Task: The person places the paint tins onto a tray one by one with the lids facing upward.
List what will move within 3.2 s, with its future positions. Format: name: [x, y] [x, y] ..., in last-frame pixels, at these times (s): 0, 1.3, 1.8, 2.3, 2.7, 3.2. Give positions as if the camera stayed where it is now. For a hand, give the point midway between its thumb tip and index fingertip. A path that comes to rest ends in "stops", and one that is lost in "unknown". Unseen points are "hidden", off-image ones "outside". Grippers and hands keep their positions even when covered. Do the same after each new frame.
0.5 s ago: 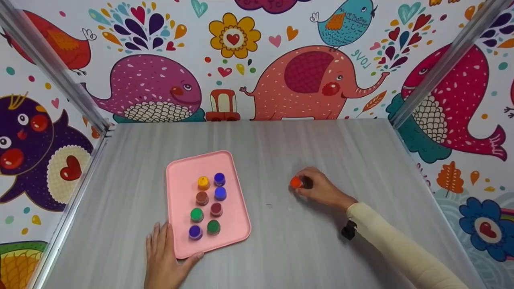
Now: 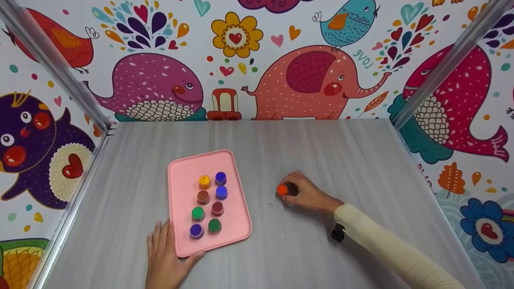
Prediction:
orange-lidded paint tin: [283, 190] [241, 212] [236, 215] stops
left hand: [188, 239] [188, 237] [188, 238] [188, 238] [188, 238] [177, 231]
right hand: [280, 198] [239, 219] [233, 222] [232, 224] [232, 224] [251, 210]

